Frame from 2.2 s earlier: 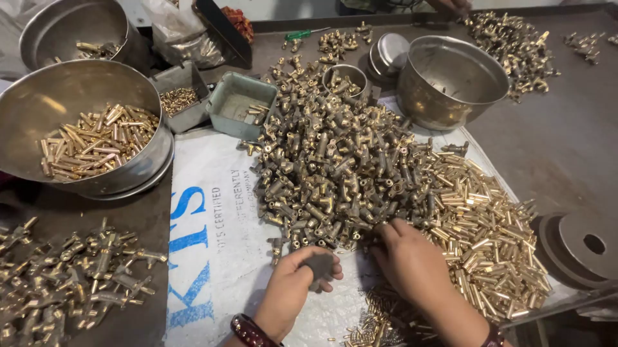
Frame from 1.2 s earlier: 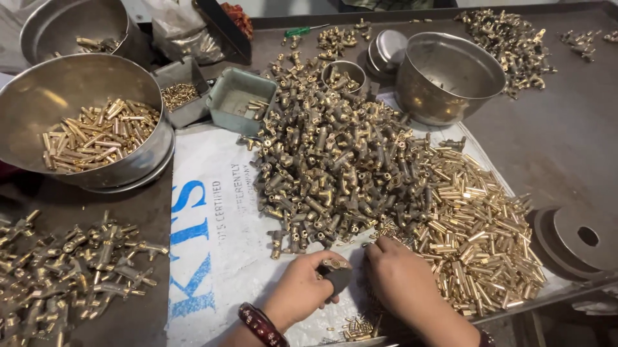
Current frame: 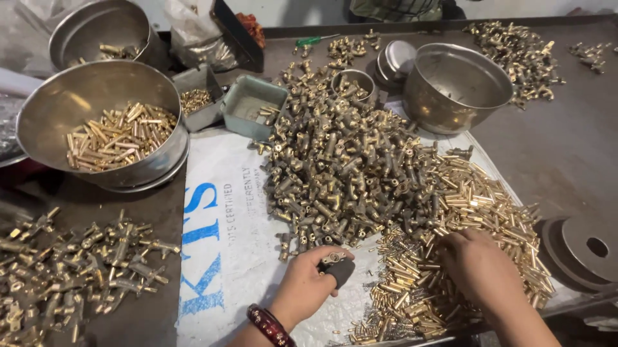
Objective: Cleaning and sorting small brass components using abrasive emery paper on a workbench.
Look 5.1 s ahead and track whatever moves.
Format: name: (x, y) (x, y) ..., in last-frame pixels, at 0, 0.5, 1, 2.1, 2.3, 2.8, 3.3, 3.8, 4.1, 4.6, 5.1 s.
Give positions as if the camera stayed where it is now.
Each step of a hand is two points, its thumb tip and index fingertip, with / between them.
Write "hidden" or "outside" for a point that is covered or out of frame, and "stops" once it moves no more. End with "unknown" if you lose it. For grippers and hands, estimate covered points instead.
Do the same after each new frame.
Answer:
dark emery paper piece: (340, 272) (342, 272) (347, 283) (342, 278) (335, 264) (325, 246) (326, 247) (333, 260) (332, 263) (344, 280) (346, 277)
brass valve fitting: (333, 258) (334, 257) (340, 267) (330, 299) (327, 288) (322, 277) (325, 281) (323, 293) (325, 286) (327, 274) (328, 272)
left hand: (345, 272)/(351, 256) (350, 269)/(358, 252) (354, 283)/(362, 260) (351, 276)/(355, 287) (340, 264)/(348, 269) (329, 242)/(340, 272) (321, 254)/(334, 259) (334, 258)/(345, 276) (335, 263)/(345, 272) (351, 276)/(350, 274) (353, 275)/(352, 272)
right hand: (442, 248)/(450, 238) (406, 254)/(406, 240) (375, 260)/(372, 249) (356, 286)/(346, 253) (383, 249)/(378, 230) (377, 257)/(374, 246) (343, 270)/(342, 259) (374, 245)/(377, 238) (423, 232)/(428, 216) (410, 227)/(417, 212) (428, 239)/(430, 228)

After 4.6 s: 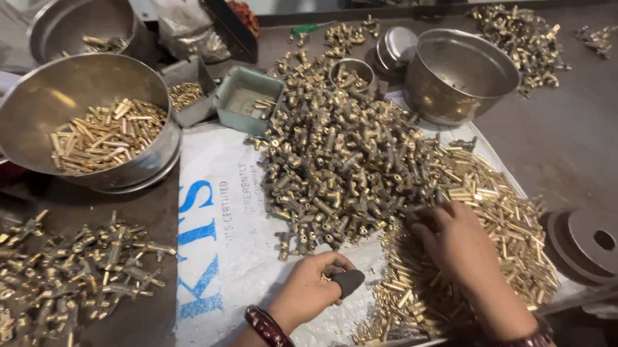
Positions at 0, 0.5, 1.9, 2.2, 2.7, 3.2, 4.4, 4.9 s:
dark emery paper piece: (348, 281) (349, 279) (352, 276) (342, 270) (353, 293) (354, 295) (362, 289) (335, 246)
brass valve fitting: (329, 276) (330, 273) (335, 270) (323, 262) (345, 280) (345, 282) (349, 271) (325, 232)
left hand: (355, 278)/(353, 275) (357, 277)/(355, 273) (347, 281)/(348, 269) (345, 271)/(350, 259) (346, 294)/(354, 266) (345, 296)/(353, 269) (369, 287)/(376, 265) (341, 245)/(351, 232)
right hand: (415, 225)/(422, 210) (433, 237)/(435, 225) (387, 265)/(388, 251) (390, 266)/(392, 245) (372, 278)/(373, 268) (370, 282)/(374, 269) (385, 263)/(382, 251) (470, 220)/(456, 211)

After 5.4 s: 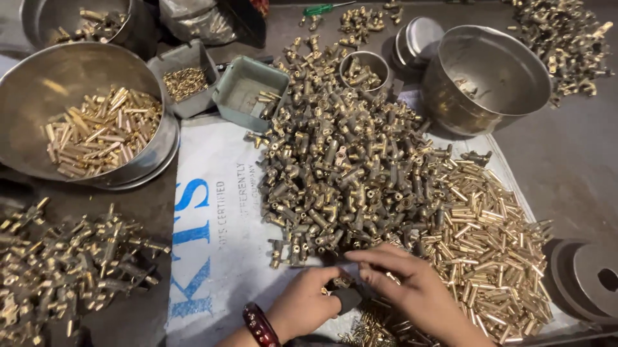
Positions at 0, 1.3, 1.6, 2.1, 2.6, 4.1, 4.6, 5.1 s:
dark emery paper piece: (347, 298) (318, 263) (318, 265) (329, 257) (346, 269) (346, 243) (382, 276) (394, 292)
brass valve fitting: (337, 283) (313, 290) (311, 291) (327, 292) (343, 305) (338, 257) (383, 261) (387, 268)
left hand: (343, 299)/(355, 282) (325, 259)/(340, 279) (322, 261)/(334, 276) (331, 252)/(350, 280) (350, 261)/(367, 279) (356, 250)/(364, 255) (376, 281)/(390, 260) (390, 297)/(404, 276)
right hand: (365, 278)/(351, 258) (374, 272)/(371, 261) (365, 297)/(360, 283) (359, 288)/(355, 277) (369, 292)/(367, 283) (381, 281)/(376, 272) (421, 254)/(413, 243) (407, 275)/(412, 269)

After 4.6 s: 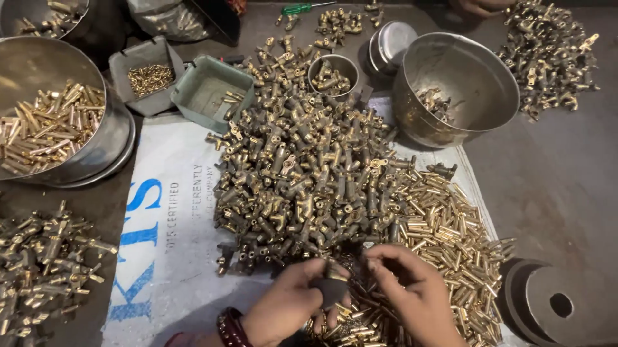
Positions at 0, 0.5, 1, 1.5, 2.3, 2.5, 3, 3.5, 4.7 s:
dark emery paper piece: (330, 290) (340, 308) (338, 296) (340, 282) (352, 295) (354, 296) (341, 274) (308, 238) (322, 269)
brass valve fitting: (334, 275) (335, 283) (335, 277) (335, 264) (351, 275) (354, 274) (339, 293) (317, 252) (324, 293)
left hand: (323, 295)/(342, 274) (335, 313)/(351, 293) (326, 304)/(353, 281) (331, 289)/(353, 267) (337, 303)/(358, 284) (337, 304)/(361, 282) (347, 267)/(352, 284) (312, 232)/(330, 249) (319, 278)/(339, 285)
right hand: (375, 269)/(369, 257) (352, 293)/(357, 287) (423, 206)/(426, 196) (402, 222)/(402, 210) (371, 265)/(362, 254) (375, 261)/(365, 250) (360, 276)/(355, 261) (338, 294)/(333, 280) (351, 271)/(359, 263)

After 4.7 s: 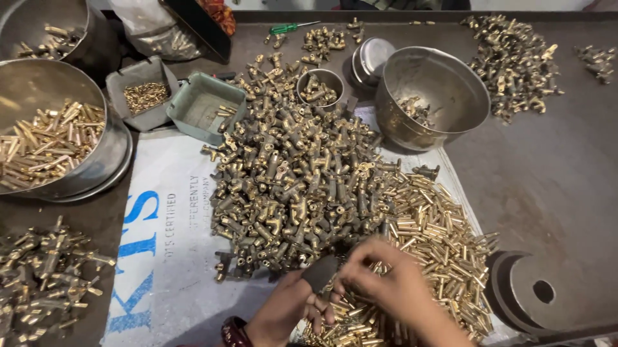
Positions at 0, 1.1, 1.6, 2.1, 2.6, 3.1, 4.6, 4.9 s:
dark emery paper piece: (320, 273) (306, 265) (318, 277) (331, 303) (305, 272) (313, 291) (310, 291) (315, 290)
brass valve fitting: (323, 295) (316, 281) (314, 298) (325, 278) (298, 258) (305, 277) stops
left hand: (318, 281)/(337, 287) (304, 270)/(320, 265) (322, 277)/(323, 301) (324, 307)/(339, 271) (296, 280)/(312, 253) (304, 294)/(321, 273) (312, 289)/(322, 276) (307, 295)/(323, 279)
right hand: (347, 272)/(355, 265) (327, 285)/(331, 276) (393, 222)/(405, 202) (357, 268)/(363, 253) (346, 281)/(337, 262) (357, 271)/(353, 251) (404, 205)/(411, 198) (336, 264)/(330, 250)

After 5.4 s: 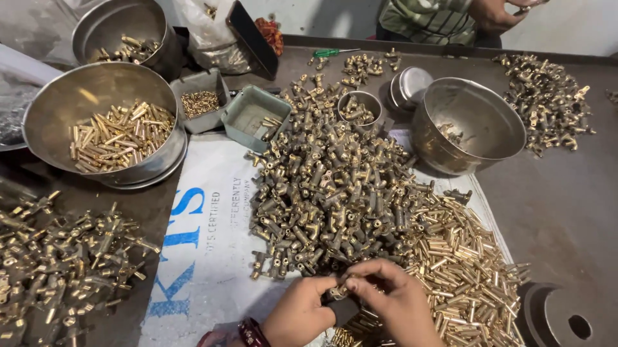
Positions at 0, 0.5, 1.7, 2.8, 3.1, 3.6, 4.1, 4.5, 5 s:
dark emery paper piece: (343, 310) (311, 271) (323, 270) (318, 308) (320, 307) (319, 320) (308, 295) (314, 305) (314, 297)
brass valve fitting: (339, 292) (309, 296) (319, 303) (310, 298) (317, 290) (310, 304) (303, 281) (307, 291) (303, 282)
left hand: (343, 311)/(357, 296) (318, 264)/(328, 288) (325, 274)/(337, 275) (318, 310)/(329, 292) (317, 304)/(325, 290) (320, 317)/(327, 304) (318, 293)/(322, 283) (312, 307)/(326, 292) (314, 299)/(322, 289)
right hand: (355, 283)/(353, 275) (361, 303)/(351, 289) (342, 295)/(348, 288) (359, 285)/(370, 278) (348, 289)/(350, 276) (326, 312)/(332, 305) (363, 309)/(356, 287) (362, 296)/(367, 285) (334, 306)/(334, 290)

